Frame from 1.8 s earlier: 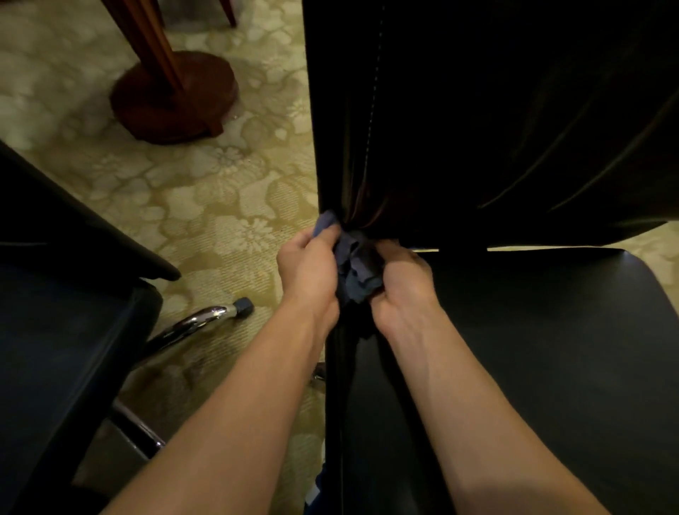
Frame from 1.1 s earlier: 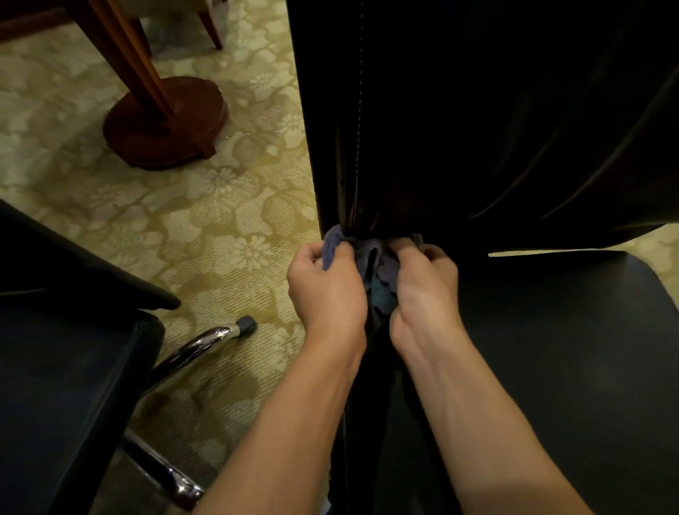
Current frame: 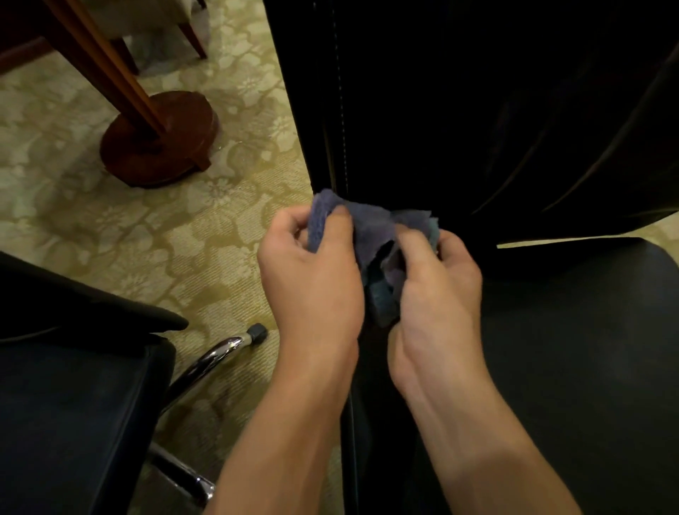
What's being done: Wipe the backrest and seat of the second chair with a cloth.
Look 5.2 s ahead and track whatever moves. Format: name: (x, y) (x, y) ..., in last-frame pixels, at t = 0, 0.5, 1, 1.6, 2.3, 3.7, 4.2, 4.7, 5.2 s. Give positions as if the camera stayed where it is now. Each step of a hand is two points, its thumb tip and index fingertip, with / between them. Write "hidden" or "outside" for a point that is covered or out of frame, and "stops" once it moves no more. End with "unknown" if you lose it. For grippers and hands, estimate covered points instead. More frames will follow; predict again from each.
blue-gray cloth: (377, 242) (358, 279) (382, 288) (442, 256) (534, 222) (522, 227) (505, 233) outside hidden
left hand: (334, 210)/(337, 213) (342, 253)/(344, 249) (360, 260)/(366, 259) (405, 233)/(414, 234) (502, 197)/(514, 194) (491, 191)/(494, 207) (458, 221)/(477, 234) outside unknown
right hand: (392, 230)/(392, 224) (370, 262)/(365, 259) (394, 270)/(391, 267) (462, 226)/(461, 221) (556, 198)/(557, 193) (545, 200)/(538, 201) (524, 211)/(511, 221) outside unknown

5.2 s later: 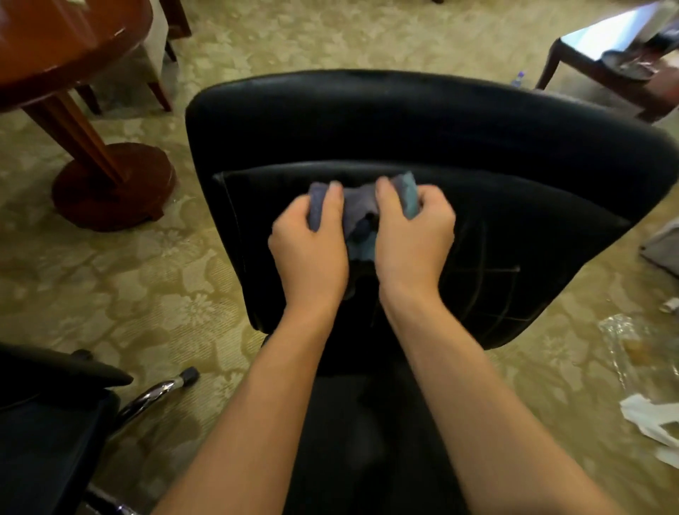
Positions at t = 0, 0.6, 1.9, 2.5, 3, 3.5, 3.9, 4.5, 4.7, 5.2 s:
blue-gray cloth: (361, 212) (399, 232) (438, 275) (406, 309) (416, 295) (387, 376) (388, 365) (392, 343) (382, 358) (396, 351)
left hand: (332, 185)/(336, 227) (376, 206)/(373, 236) (418, 253)/(423, 269) (393, 294)/(391, 316) (403, 282)/(403, 309) (372, 362)/(375, 377) (378, 353)/(379, 353) (377, 331)/(388, 341) (369, 347)/(376, 357) (383, 340)/(391, 338)
right hand: (386, 179)/(389, 197) (427, 201)/(431, 216) (463, 250)/(489, 246) (423, 298)/(426, 296) (433, 287)/(438, 289) (401, 368)/(411, 362) (394, 350)/(390, 353) (403, 333)/(405, 331) (395, 345)/(395, 345) (408, 347)/(406, 341)

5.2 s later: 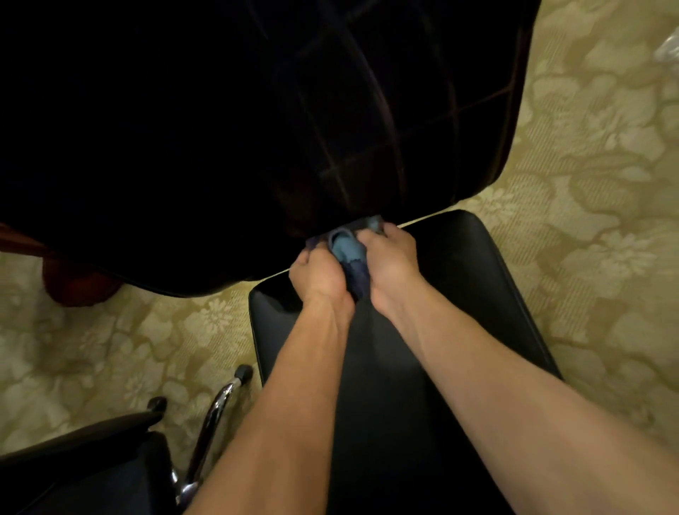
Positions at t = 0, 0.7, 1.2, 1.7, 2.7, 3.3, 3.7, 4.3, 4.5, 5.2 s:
blue-gray cloth: (348, 251) (357, 257) (173, 12) (266, 150) outside outside (545, 119) (646, 50) (654, 68) (610, 112)
left hand: (326, 247)/(336, 239) (335, 253)/(345, 254) (158, 37)/(162, 15) (214, 151)/(239, 169) outside outside (507, 106)/(522, 137) (586, 25)/(596, 69) (600, 28)/(613, 66) (562, 103)/(577, 131)
right hand: (355, 238)/(351, 232) (368, 234)/(366, 236) outside (265, 80)/(282, 107) unknown

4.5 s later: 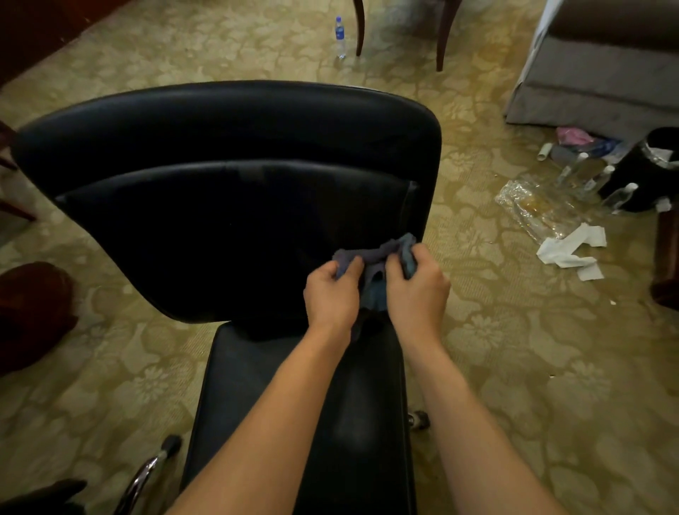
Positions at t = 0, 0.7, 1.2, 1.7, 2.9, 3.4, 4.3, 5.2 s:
blue-gray cloth: (375, 273) (368, 283) (391, 261) (405, 223) (365, 217) (376, 357) (385, 289) (376, 308)
left hand: (358, 256)/(366, 268) (353, 277)/(360, 288) (376, 254)/(378, 274) (387, 222)/(394, 238) (351, 215)/(361, 230) (354, 337)/(362, 345) (380, 295)/(392, 295) (371, 308)/(380, 308)
right hand: (393, 253)/(395, 263) (386, 265)/(387, 271) (408, 246)/(410, 253) (422, 203)/(425, 210) (380, 185)/(386, 191) (387, 333)/(389, 334) (384, 267)/(392, 269) (375, 295)/(386, 298)

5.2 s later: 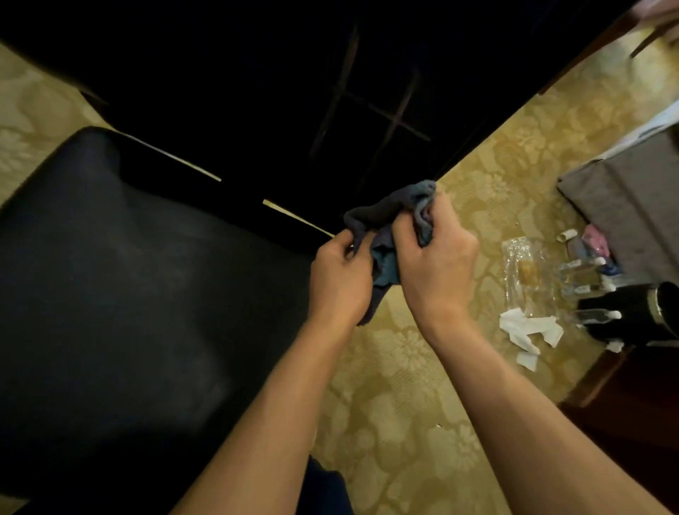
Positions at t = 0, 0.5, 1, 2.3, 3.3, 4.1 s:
blue-gray cloth: (384, 234) (358, 264) (390, 245) (359, 295) (360, 270) (352, 249)
left hand: (374, 229)/(384, 240) (352, 246)/(362, 255) (375, 239)/(379, 256) (350, 291)/(358, 303) (342, 248)/(343, 258) (331, 229)/(342, 234)
right hand: (406, 210)/(416, 226) (372, 244)/(382, 260) (416, 225)/(420, 255) (374, 267)/(378, 276) (381, 253)/(373, 252) (369, 234)/(363, 222)

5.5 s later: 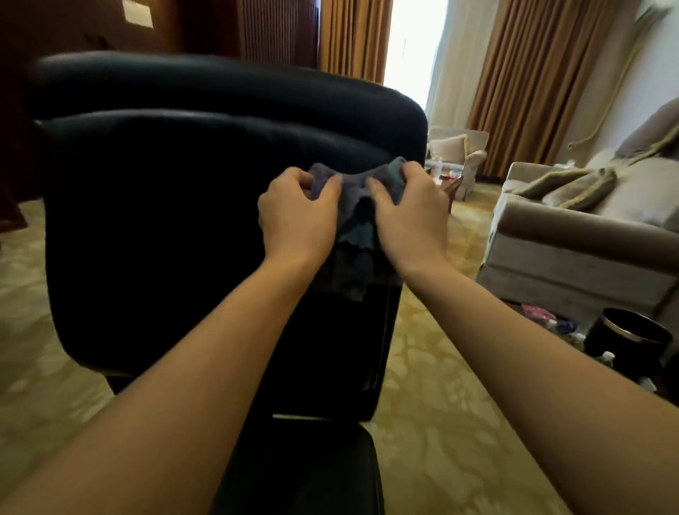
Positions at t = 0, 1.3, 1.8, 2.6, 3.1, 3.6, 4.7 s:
blue-gray cloth: (356, 218) (281, 262) (289, 313) (255, 354) (278, 387) (201, 293) (304, 341)
left hand: (337, 169)/(328, 189) (263, 236)/(252, 250) (276, 289)/(268, 297) (241, 317)/(231, 336) (267, 355)/(263, 361) (180, 273)/(180, 299) (282, 305)/(267, 343)
right hand: (370, 173)/(383, 173) (288, 228)/(295, 224) (299, 293)/(303, 287) (262, 310)/(268, 303) (287, 351)/(288, 341) (204, 251)/(205, 231) (329, 318)/(332, 295)

